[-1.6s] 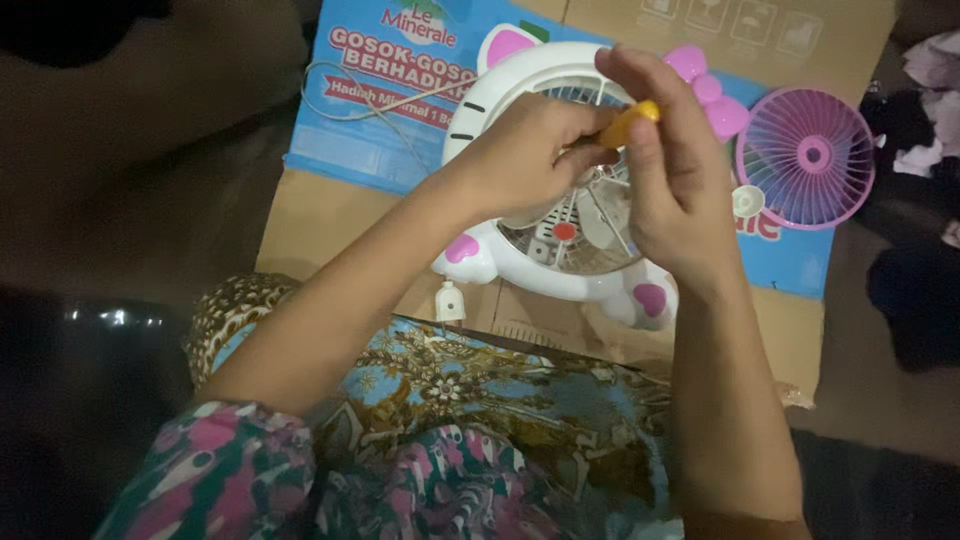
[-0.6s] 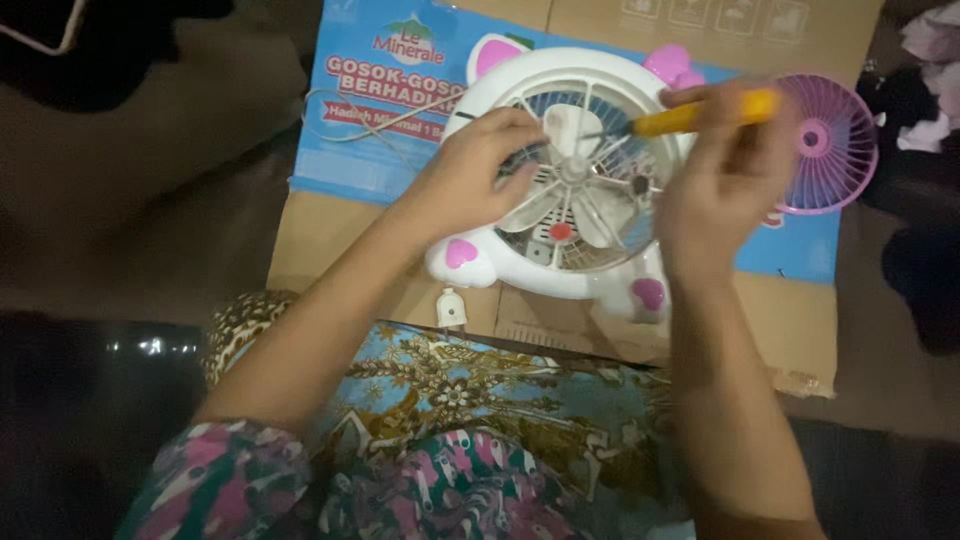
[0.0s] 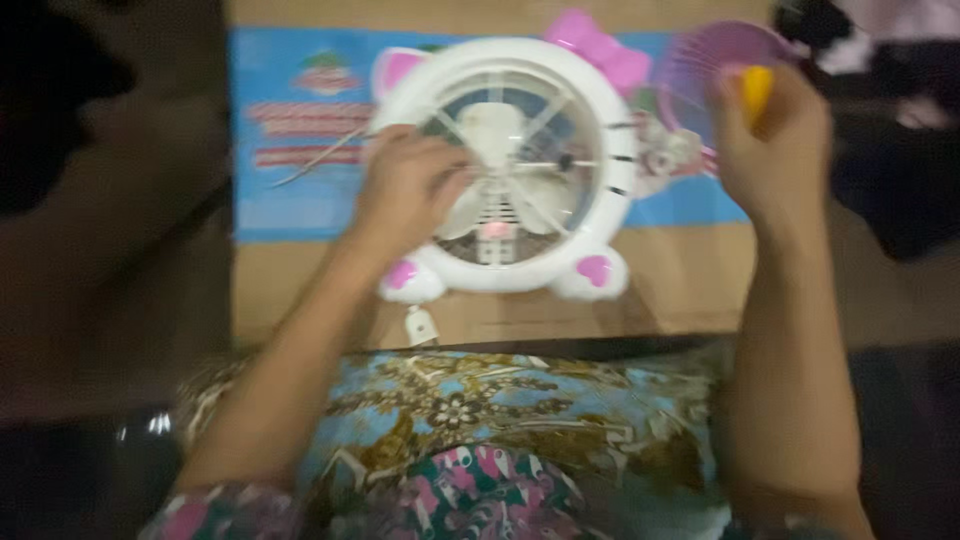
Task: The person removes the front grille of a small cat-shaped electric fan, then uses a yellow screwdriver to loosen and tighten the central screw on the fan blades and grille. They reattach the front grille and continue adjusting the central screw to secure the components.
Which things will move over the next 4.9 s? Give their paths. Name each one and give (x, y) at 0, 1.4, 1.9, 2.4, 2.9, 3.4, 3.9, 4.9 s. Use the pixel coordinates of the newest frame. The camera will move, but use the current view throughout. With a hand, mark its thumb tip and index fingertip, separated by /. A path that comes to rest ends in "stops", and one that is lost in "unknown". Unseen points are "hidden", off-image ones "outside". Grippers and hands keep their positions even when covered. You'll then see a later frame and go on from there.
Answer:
yellow screwdriver: (754, 98) (651, 169) (714, 158) (681, 155) (703, 136) (583, 147) (764, 119) (888, 109)
round pink fan grille: (723, 83) (723, 83) (723, 83) (723, 83) (723, 83) (723, 83) (742, 90) (780, 71)
small white plastic retainer: (654, 138) (654, 138) (688, 154) (666, 139) (679, 139) (550, 129) (657, 139) (657, 139)
left hand: (472, 176)/(470, 164) (413, 128)/(384, 102) (409, 141)/(390, 123) (408, 140)/(390, 124) (406, 139)/(370, 111) (404, 140)/(367, 115) (411, 140)/(373, 108) (411, 146)/(369, 116)
right hand: (727, 86)/(728, 96) (613, 166)/(622, 180) (689, 167)/(703, 154) (660, 178)/(681, 155) (686, 150)/(695, 141) (554, 147)/(557, 120) (751, 123)/(763, 108) (863, 94)/(849, 110)

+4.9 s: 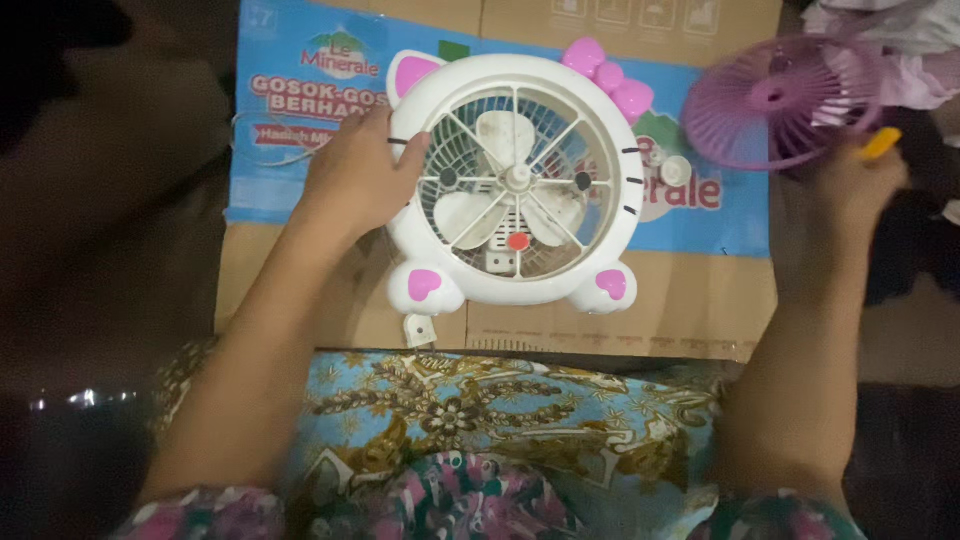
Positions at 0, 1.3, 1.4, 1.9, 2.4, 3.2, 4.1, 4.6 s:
yellow screwdriver: (876, 147) (655, 178) (650, 183) (639, 187) (644, 163) (561, 155) stops
round pink fan grille: (780, 100) (527, 163) (524, 168) (534, 168) (531, 166) (521, 171) stops
left hand: (423, 140)/(380, 105) (436, 164)/(418, 133) (432, 168)/(417, 134) (448, 176)/(426, 140) (514, 215)/(512, 139) (511, 223)/(500, 151) stops
right hand: (854, 130)/(840, 144) (619, 183)/(626, 198) (618, 186)/(625, 200) (605, 197)/(620, 205) (613, 175)/(620, 166) (530, 172)/(541, 159) (523, 179)/(537, 148) (522, 184)/(533, 152)

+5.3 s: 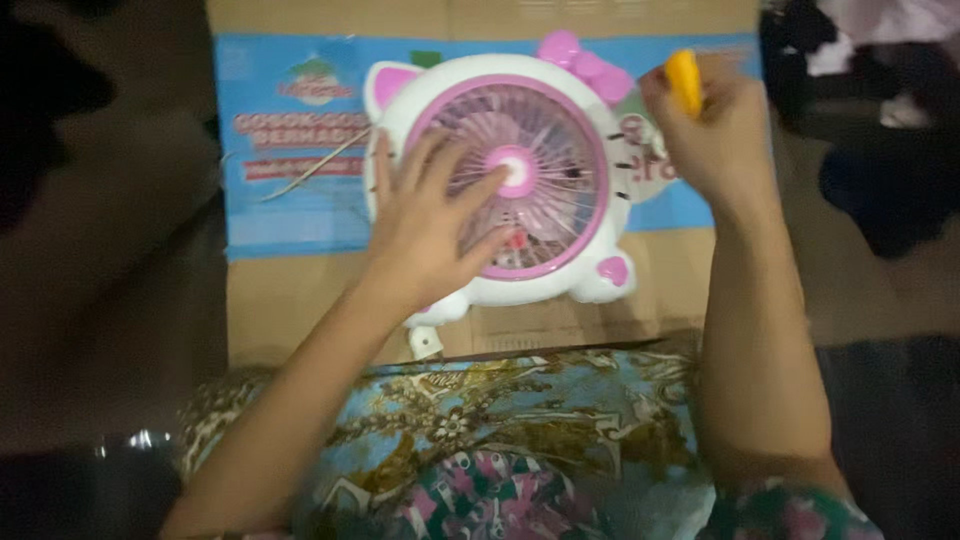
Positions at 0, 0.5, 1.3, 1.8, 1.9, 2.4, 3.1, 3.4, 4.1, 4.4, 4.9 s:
yellow screwdriver: (686, 85) (714, 142) (720, 96) (571, 150) (565, 150) (545, 159) (537, 167) (531, 171) (580, 121) (554, 128) (545, 124)
small white plastic retainer: hidden (681, 155) (672, 99) (525, 151) (518, 150) (500, 159) (492, 166) (485, 171) (495, 174) (488, 175) (485, 177)
left hand: (510, 238)/(504, 176) (496, 201)/(477, 123) (485, 199)/(476, 141) (482, 197)/(476, 156) (481, 198)/(476, 161) (483, 202)/(482, 157) (485, 199)/(478, 151) (495, 191)/(482, 151) (493, 189)/(487, 163) stops
right hand: (648, 96)/(653, 100) (693, 148)/(707, 148) (687, 100)/(679, 86) (532, 165)/(533, 143) (527, 164)/(530, 143) (509, 167)/(509, 147) (510, 177)/(502, 150) (510, 182)/(495, 155) (600, 114)/(589, 105) (567, 118)/(560, 111) (548, 120)/(550, 112)

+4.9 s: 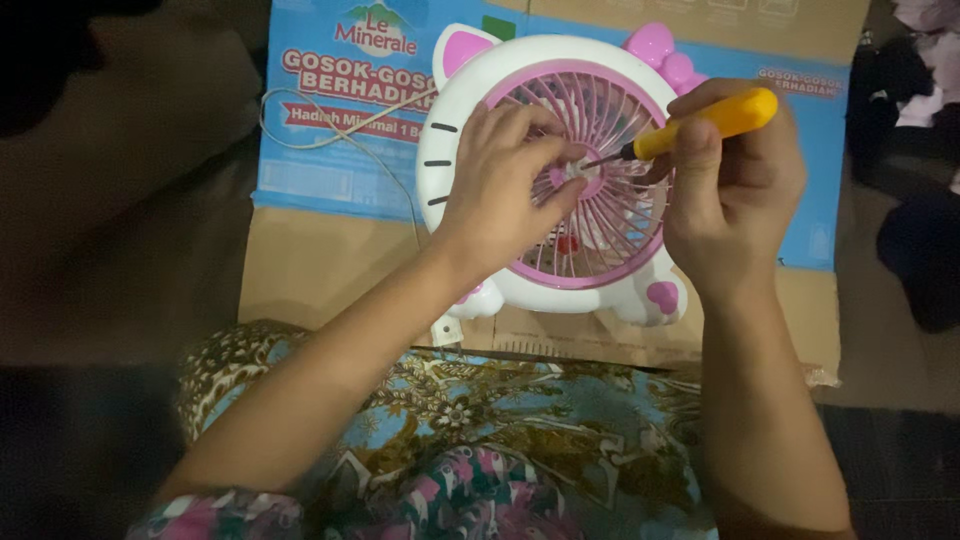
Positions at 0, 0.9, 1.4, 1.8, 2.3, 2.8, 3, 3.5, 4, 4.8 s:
yellow screwdriver: (679, 131) (652, 122) (640, 132) (635, 125) (640, 154) (591, 162) (596, 169) (595, 170) (610, 171) (639, 125)
right hand: (692, 128)/(684, 118) (712, 95)/(675, 71) (676, 81)/(679, 76) (667, 93)/(663, 79) (681, 82)/(674, 109) (730, 64)/(650, 117) (711, 119)/(640, 143) (628, 19)/(571, 100) (787, 94)/(686, 118) outside/(624, 100)

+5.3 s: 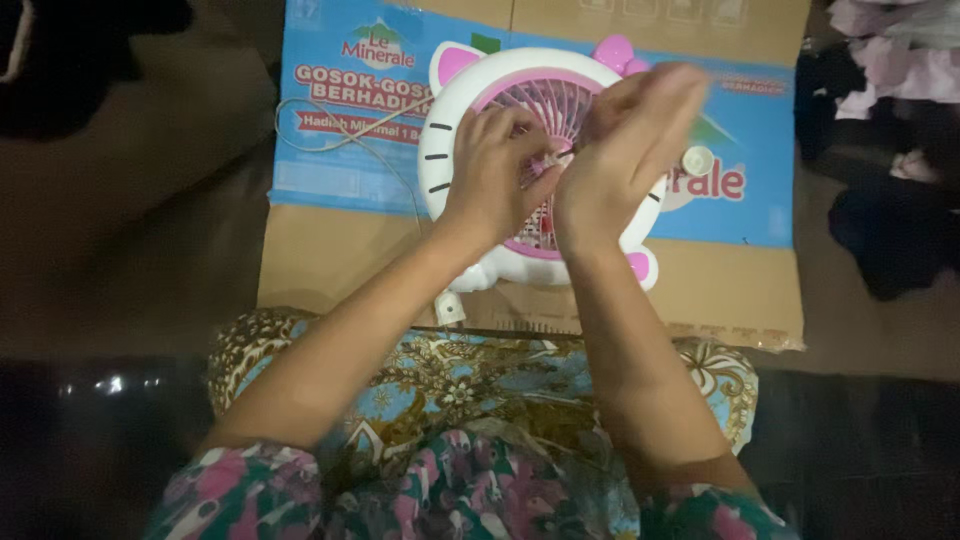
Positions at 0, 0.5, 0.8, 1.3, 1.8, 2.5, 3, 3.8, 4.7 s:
yellow screwdriver: (578, 150) (605, 125) (639, 122) (597, 134) (580, 138) (574, 138) (575, 153) (558, 140) (569, 141)
left hand: (557, 176)/(558, 149) (563, 182)/(564, 154) (566, 179)/(566, 152) (570, 172)/(563, 154) (570, 172)/(562, 155) (566, 173)/(557, 156) (556, 172)/(548, 155) (556, 180)/(544, 161) (560, 179)/(545, 165)
right hand: (670, 79)/(628, 101) (617, 32)/(598, 88) outside/(734, 99) (713, 4)/(669, 113) (662, 4)/(647, 112) (620, 5)/(625, 110) (702, 85)/(629, 130) outside/(604, 79) (558, 117)/(563, 86)

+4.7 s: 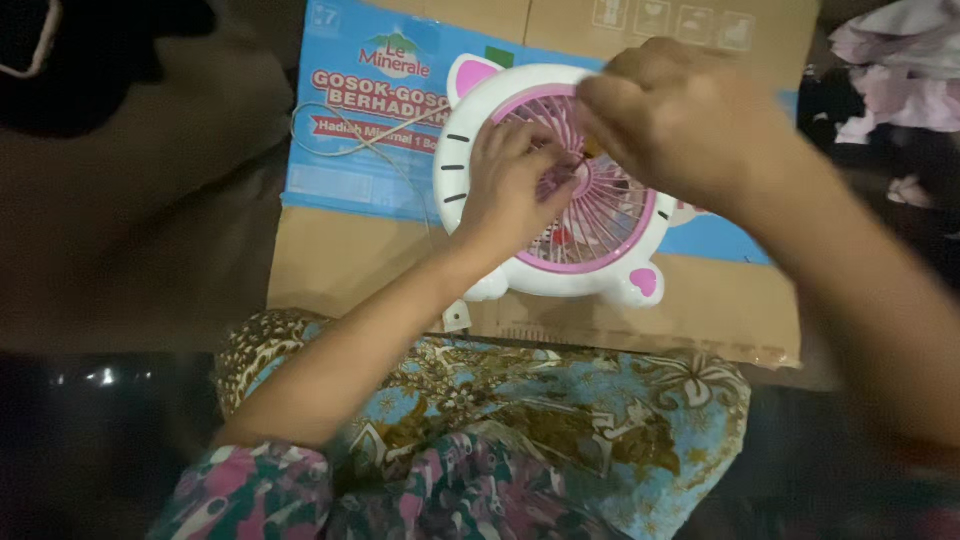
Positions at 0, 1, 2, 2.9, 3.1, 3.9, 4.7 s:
yellow screwdriver: (595, 145) (595, 132) hidden (753, 166) (829, 158) (631, 147) (634, 150)
round white cap: hidden hidden (704, 191) (713, 202) (775, 155) (579, 167) (574, 169)
left hand: (580, 182)/(566, 168) (575, 175)/(560, 163) (569, 192)/(565, 172) (556, 184)/(562, 134) (545, 169)/(556, 130) (566, 191)/(562, 151) (562, 192)/(565, 151)
right hand: (587, 122)/(593, 92) (621, 141)/(600, 82) (804, 85)/(806, 106) (722, 185)/(747, 192) (760, 161)/(791, 143) (583, 191)/(599, 134) (581, 189)/(595, 144)

